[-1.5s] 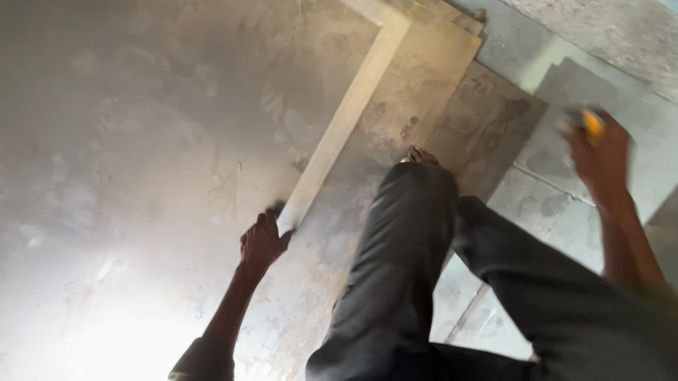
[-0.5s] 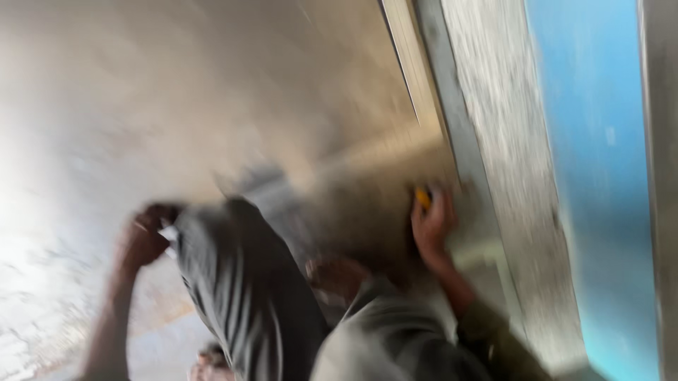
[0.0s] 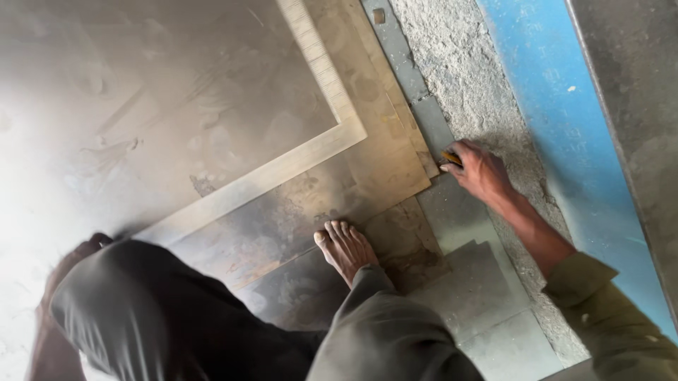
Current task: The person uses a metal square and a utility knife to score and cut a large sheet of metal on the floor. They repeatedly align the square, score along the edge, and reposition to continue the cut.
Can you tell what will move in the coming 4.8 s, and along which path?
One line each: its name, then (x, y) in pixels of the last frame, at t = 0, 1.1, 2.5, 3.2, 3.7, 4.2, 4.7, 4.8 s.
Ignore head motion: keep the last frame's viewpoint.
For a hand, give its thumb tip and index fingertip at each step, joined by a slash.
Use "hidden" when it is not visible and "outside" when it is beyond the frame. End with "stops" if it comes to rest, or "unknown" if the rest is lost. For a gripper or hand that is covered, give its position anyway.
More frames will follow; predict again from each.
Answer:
L-shaped metal square: (273, 175) (299, 153) (293, 147) (296, 141) (294, 142) stops
yellow utility knife: (451, 159) (400, 81) (429, 107) (405, 118) (385, 116) stops
left hand: (120, 267)/(111, 251) (171, 219)/(137, 207) (238, 189)/(232, 156) stops
right hand: (442, 170)/(450, 157) (381, 112)/(392, 86) (420, 108)/(429, 90) (398, 121)/(399, 111) (373, 122)/(379, 114) (376, 131)/(378, 121) (379, 130)/(385, 127) (382, 156)/(391, 151)

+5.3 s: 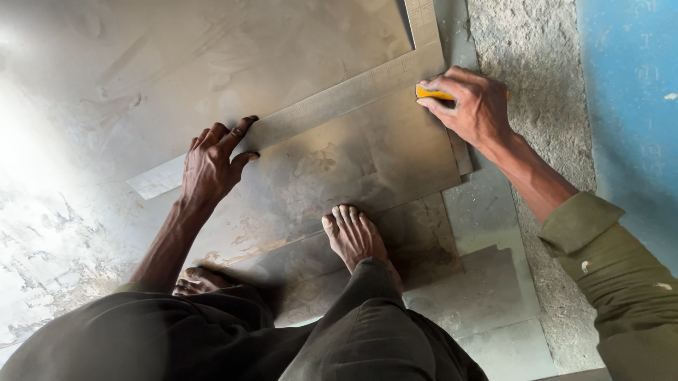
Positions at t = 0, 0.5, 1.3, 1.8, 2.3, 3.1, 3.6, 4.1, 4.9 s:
yellow utility knife: (436, 94) (435, 91) (437, 84) (427, 166) (433, 101) (445, 93) (453, 89) (433, 124) (465, 30)
right hand: (423, 103)/(428, 91) (420, 99)/(428, 88) (425, 95)/(429, 80) (414, 177)/(421, 163) (419, 105)/(425, 95) (437, 131)/(448, 129) (442, 99)/(446, 86) (438, 134)/(437, 123) (444, 58)/(450, 49)

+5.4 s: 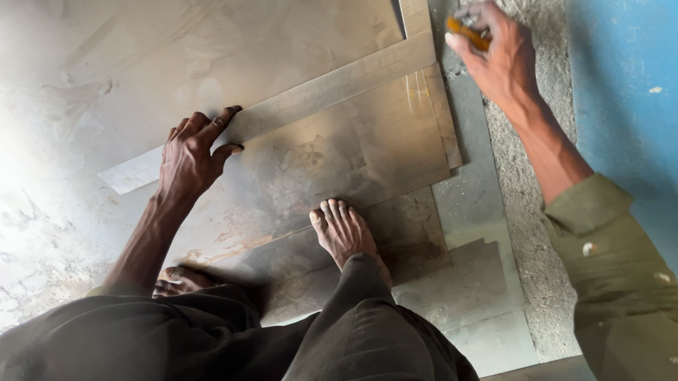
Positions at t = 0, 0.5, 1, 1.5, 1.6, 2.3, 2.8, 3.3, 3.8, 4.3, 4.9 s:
L-shaped metal square: (305, 101) (307, 102) (305, 96) (299, 100) (302, 100) (302, 98) (305, 100) (308, 98) (293, 98) (291, 98) (298, 98)
yellow utility knife: (467, 34) (432, 89) (409, 88) (408, 147) (415, 94) (400, 138) (390, 167) (409, 124) (399, 5) (393, 2) (395, 21)
left hand: (238, 151)/(234, 109) (240, 151)/(234, 110) (238, 150)/(231, 109) (237, 148)/(231, 107) (238, 150)/(232, 109) (235, 148)/(229, 105) (237, 150)/(233, 107) (240, 148)/(236, 106) (214, 150)/(190, 119) (213, 157)/(197, 123) (220, 153)/(200, 122)
right hand: (450, 33)/(458, 14) (417, 97)/(423, 83) (397, 98)/(401, 85) (397, 149)/(398, 132) (403, 116)/(404, 98) (412, 188)/(413, 176) (385, 175)/(387, 159) (396, 140)/(399, 120) (396, 41)/(408, 22) (392, 45)/(403, 22) (400, 61)/(412, 3)

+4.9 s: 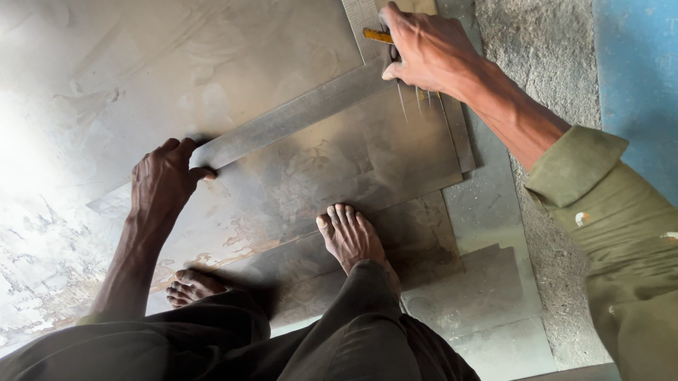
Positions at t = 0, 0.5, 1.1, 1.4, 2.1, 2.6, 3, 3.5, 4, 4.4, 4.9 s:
L-shaped metal square: (288, 119) (287, 120) (293, 122) (294, 120) (295, 121) (290, 120) (283, 115) (288, 121) (260, 108) (253, 120) (246, 123)
yellow utility knife: (378, 36) (386, 38) (393, 47) (391, 49) (394, 47) (389, 41) (378, 22) (269, 171) (240, 239) (197, 218) (210, 178)
left hand: (217, 177)/(196, 148) (123, 211)/(98, 196) (105, 204)/(90, 196) (112, 204)/(95, 196) (122, 208)/(99, 195) (126, 210)/(107, 194) (154, 210)/(140, 195) (159, 204)/(147, 183) (153, 188)/(147, 177) (147, 189)/(146, 177) (142, 194)/(137, 182)
right hand: (387, 74)/(394, 17) (391, 74)/(407, 28) (400, 83)/(415, 41) (398, 79)/(412, 38) (399, 78)/(415, 39) (393, 72)/(407, 31) (380, 56)/(392, 13) (266, 183)/(262, 155) (226, 255)/(233, 237) (196, 231)/(191, 216) (206, 185)/(205, 174)

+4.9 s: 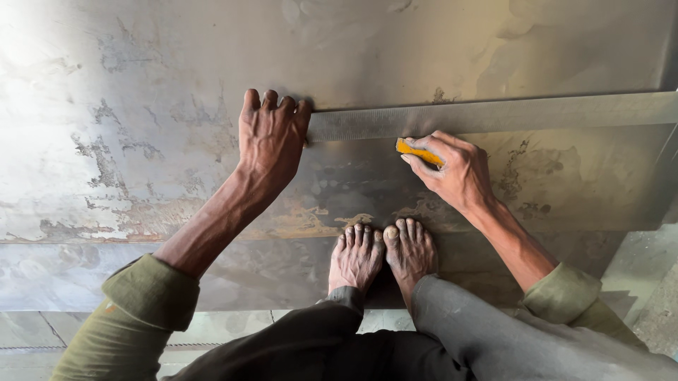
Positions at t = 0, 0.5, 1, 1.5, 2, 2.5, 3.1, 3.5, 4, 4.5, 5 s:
L-shaped metal square: (509, 114) (497, 123) (497, 124) (500, 121) (493, 122) (499, 121) (492, 121) (498, 117) (490, 122) (489, 123) (499, 119)
yellow utility knife: (420, 153) (407, 199) (422, 153) (418, 171) (410, 154) (394, 218) (407, 151) (421, 172) (405, 156) (394, 152) (404, 176)
right hand: (408, 158)/(415, 146) (393, 202)/(395, 182) (414, 160)/(416, 147) (415, 185)/(410, 168) (402, 161)/(403, 147) (385, 212)/(387, 199) (402, 159)/(406, 149) (413, 187)/(410, 173) (398, 162)/(398, 146) (393, 174)/(395, 161) (399, 184)/(396, 168)

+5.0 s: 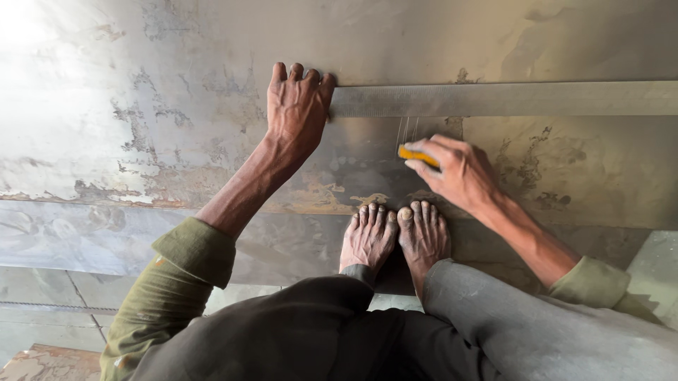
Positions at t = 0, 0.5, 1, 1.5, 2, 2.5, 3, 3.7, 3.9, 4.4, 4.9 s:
yellow utility knife: (418, 157) (420, 160) (415, 138) (426, 133) (415, 128) (430, 131) (413, 196) (426, 127) (412, 137) (425, 130) (415, 203)
right hand: (413, 164)/(411, 148) (411, 167)/(411, 150) (410, 148)/(410, 130) (417, 137)/(419, 122) (416, 145)/(421, 139) (423, 138)/(424, 123) (402, 188)/(404, 179) (422, 130)/(425, 116) (409, 154)/(421, 156) (420, 140)/(420, 125) (406, 196)/(405, 193)

